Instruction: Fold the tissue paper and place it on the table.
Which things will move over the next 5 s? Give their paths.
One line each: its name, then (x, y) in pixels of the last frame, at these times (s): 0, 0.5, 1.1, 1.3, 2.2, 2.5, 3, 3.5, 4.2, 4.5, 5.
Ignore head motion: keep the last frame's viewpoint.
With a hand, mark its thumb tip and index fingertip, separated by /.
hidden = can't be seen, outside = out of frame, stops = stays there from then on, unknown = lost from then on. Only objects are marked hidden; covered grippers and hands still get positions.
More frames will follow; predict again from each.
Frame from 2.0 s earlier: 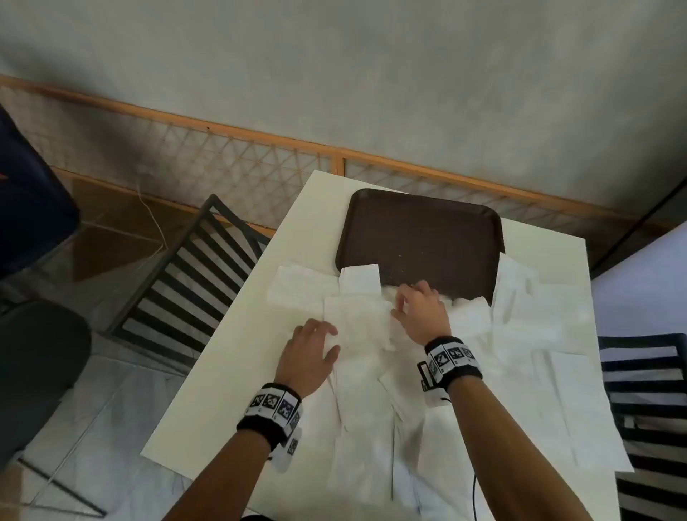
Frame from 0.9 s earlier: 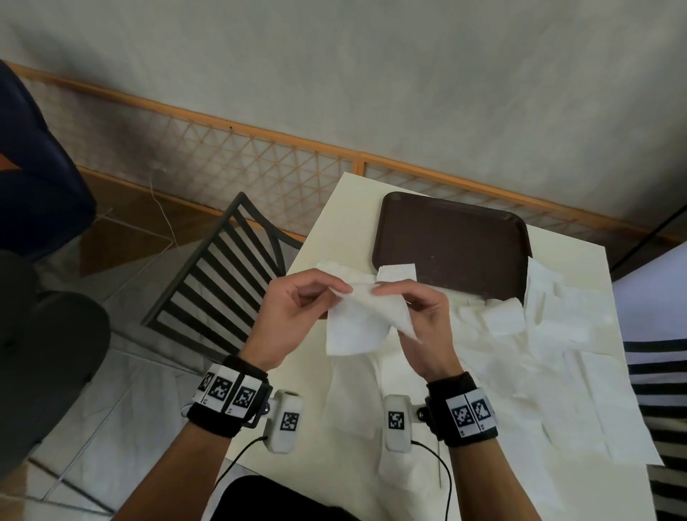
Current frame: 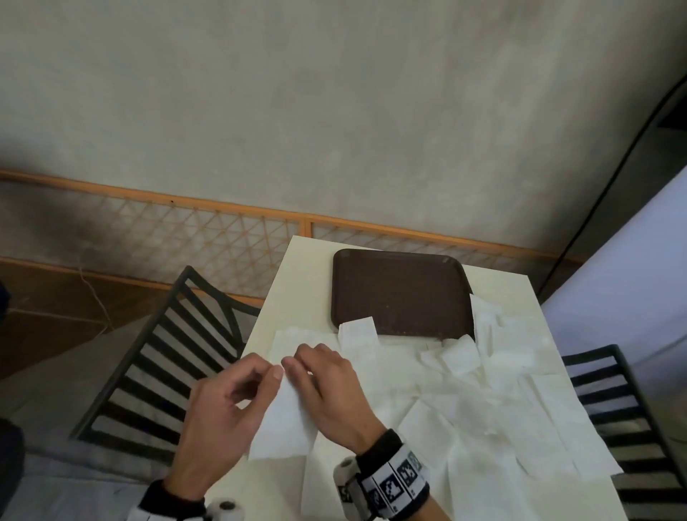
white tissue paper: (283, 419) (249, 452) (249, 463) (249, 463) (249, 463) (249, 463) hidden hidden hidden hidden hidden
white tissue paper: (360, 342) (360, 342) (354, 346) (340, 338) (325, 384) (293, 414) (226, 452) (231, 466) stops
white tissue paper: (301, 342) (301, 342) (301, 342) (301, 342) (301, 342) (301, 342) (301, 342) (292, 392) (287, 364) (293, 373) (284, 402)
left hand: (278, 377)/(280, 388) (247, 449)/(242, 426) (288, 402)/(282, 381) (336, 374)/(300, 323) (285, 357)/(306, 357) (258, 378)/(280, 386) (235, 426)/(220, 434) (242, 444)/(235, 420) (272, 364)/(260, 353) (262, 372)/(265, 360) (238, 378)/(256, 379)
right hand: (290, 356)/(303, 378) (287, 403)/(285, 410) (360, 321)/(364, 320) (351, 323)/(356, 321) (349, 349)/(341, 353) (339, 354)/(328, 361) (255, 407)/(264, 417) (309, 380)/(287, 362) (293, 350)/(296, 347) (309, 360)/(302, 347) (325, 377)/(304, 379)

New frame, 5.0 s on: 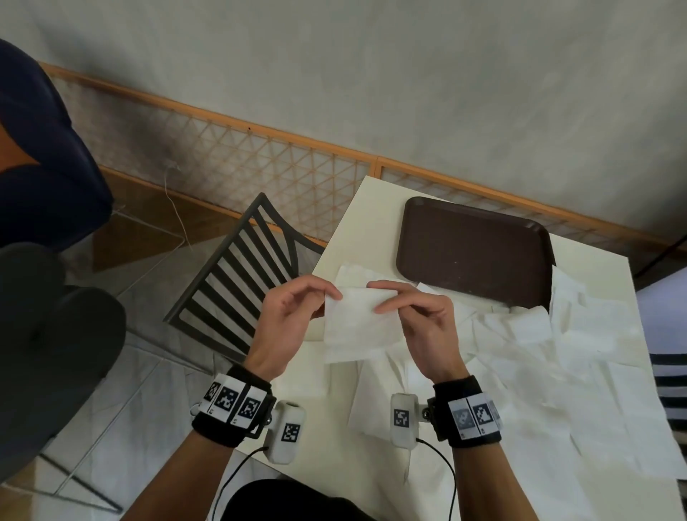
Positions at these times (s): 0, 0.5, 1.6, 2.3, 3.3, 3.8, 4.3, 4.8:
white tissue paper: (361, 323) (320, 341) (309, 371) (309, 371) (309, 371) (309, 371) hidden hidden
white tissue paper: (356, 276) (356, 276) (364, 284) (443, 346) (384, 330) (330, 353) (302, 364) (311, 370)
white tissue paper: hidden hidden hidden hidden hidden hidden (413, 354) (404, 369)
left hand: (317, 295)/(336, 298) (308, 315)/(306, 319) (338, 312)/(323, 297) (432, 336)/(425, 331) (341, 300)/(356, 298) (318, 317)/(331, 325) (300, 354)/(293, 344) (324, 358)/(326, 344)
right hand: (398, 312)/(381, 308) (341, 296)/(353, 318) (374, 296)/(386, 304) (426, 350)/(463, 318) (396, 314)/(394, 312) (350, 299)/(341, 316) (322, 335)/(326, 336) (406, 371)/(393, 367)

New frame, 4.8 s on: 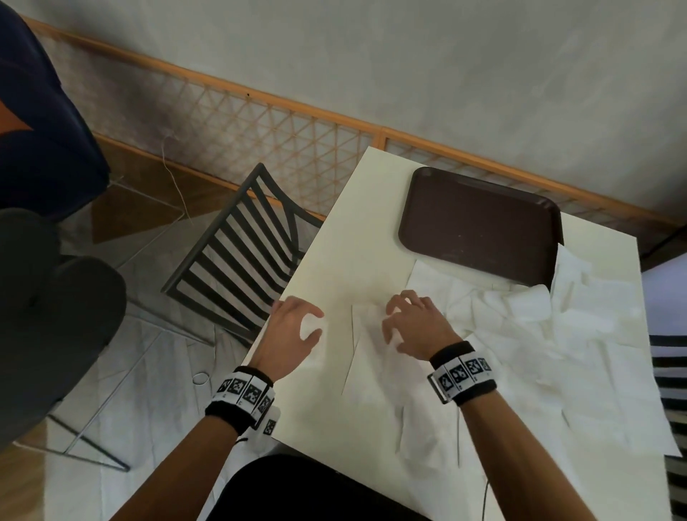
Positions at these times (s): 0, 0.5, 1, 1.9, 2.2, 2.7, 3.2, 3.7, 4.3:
white tissue paper: (399, 344) (407, 330) (428, 352) (438, 338) (449, 318) (400, 301) (369, 326) (302, 334) (299, 339)
left hand: (319, 332)/(322, 317) (395, 309)/(386, 306) (394, 310)/(401, 323) (414, 325)/(399, 290) (422, 281)/(434, 299) (375, 299)/(385, 282) (330, 288)/(351, 294) (292, 298)/(295, 318) (294, 341)/(292, 319)
right hand: (401, 345)/(388, 341) (425, 313)/(427, 310) (443, 336)/(457, 344) (462, 349)/(475, 359) (472, 314)/(489, 332) (421, 307)/(420, 302) (398, 299)/(401, 309) (334, 290)/(343, 315) (362, 314)/(367, 306)

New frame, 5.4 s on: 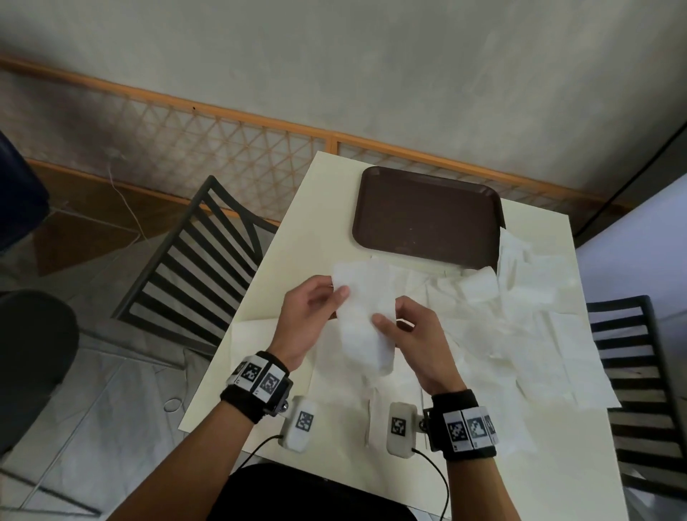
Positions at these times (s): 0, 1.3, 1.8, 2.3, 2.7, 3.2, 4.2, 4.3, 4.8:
white tissue paper: (365, 315) (208, 341) (240, 340) (249, 345) stops
white tissue paper: hidden hidden (332, 333) (332, 362) (359, 328) (426, 350) (399, 293) (381, 304) (316, 303)
left hand: (347, 291)/(343, 289) (248, 301)/(253, 311) (259, 346)/(251, 328) (301, 350)/(298, 335) (342, 314)/(334, 300) (368, 294)/(363, 311) (381, 289)/(372, 259) (369, 283)/(367, 267) (288, 269)/(305, 270)
right hand: (374, 314)/(390, 327) (273, 289)/(285, 312) (278, 339)/(277, 329) (327, 352)/(322, 349) (377, 306)/(385, 298) (423, 316)/(429, 318) (410, 282)/(404, 276) (392, 281)/(386, 270) (365, 277)/(353, 273)

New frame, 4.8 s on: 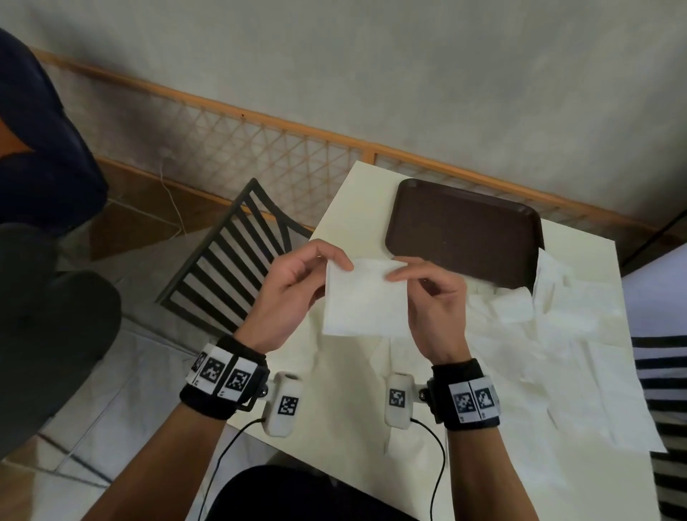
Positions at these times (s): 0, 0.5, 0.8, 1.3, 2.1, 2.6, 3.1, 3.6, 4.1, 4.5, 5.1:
white tissue paper: (366, 299) (273, 304) (264, 298) (275, 349) (275, 349) (275, 349) (275, 349) hidden hidden hidden hidden
white tissue paper: hidden hidden hidden hidden (381, 323) (337, 343) (254, 345) (267, 316) (293, 338) stops
white tissue paper: hidden hidden hidden hidden hidden hidden hidden (396, 357) (404, 355) (398, 333) (369, 296)
left hand: (328, 269)/(345, 271) (294, 271)/(301, 289) (281, 284)/(268, 292) (289, 340)/(284, 321) (366, 302)/(362, 293) (319, 296)/(335, 294) (297, 296)/(313, 307) (282, 320)/(273, 309) (292, 334)/(293, 319) (371, 327)/(359, 313) (344, 289)/(348, 291)
right hand: (401, 284)/(391, 278) (314, 262)/(319, 282) (318, 265)/(322, 280) (373, 313)/(387, 307) (387, 308)/(385, 290) (383, 305)/(376, 306) (329, 279)/(323, 295) (303, 311)/(312, 303) (397, 341)/(422, 327) (399, 314)/(403, 316) (386, 301)/(381, 295)

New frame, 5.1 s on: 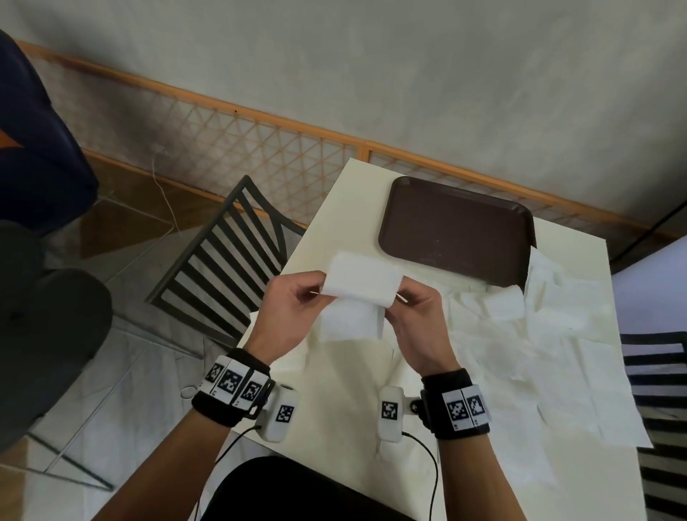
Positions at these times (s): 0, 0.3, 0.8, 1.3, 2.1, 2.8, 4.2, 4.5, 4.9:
white tissue paper: (359, 295) (346, 313) (301, 339) (272, 325) (283, 340) (283, 340) hidden hidden hidden
white tissue paper: hidden hidden (415, 379) (415, 379) (422, 390) (472, 374) (275, 322) (280, 338) (280, 338)
white tissue paper: (387, 318) (387, 318) (387, 318) (387, 318) (387, 318) (387, 318) (387, 318) (387, 318) (378, 343)
left hand: (334, 288)/(338, 290) (309, 288)/(328, 287) (293, 289)/(303, 306) (267, 315)/(260, 305) (367, 366)/(369, 347) (396, 328)/(401, 318) (279, 328)/(271, 311) (289, 338)/(276, 315) (355, 335)/(345, 325)
right hand: (377, 300)/(372, 294) (366, 288)/(367, 291) (307, 278)/(312, 300) (299, 306)/(302, 304) (423, 373)/(428, 357) (441, 327)/(444, 319) (304, 317)/(305, 299) (378, 361)/(386, 331) (395, 338)/(394, 335)

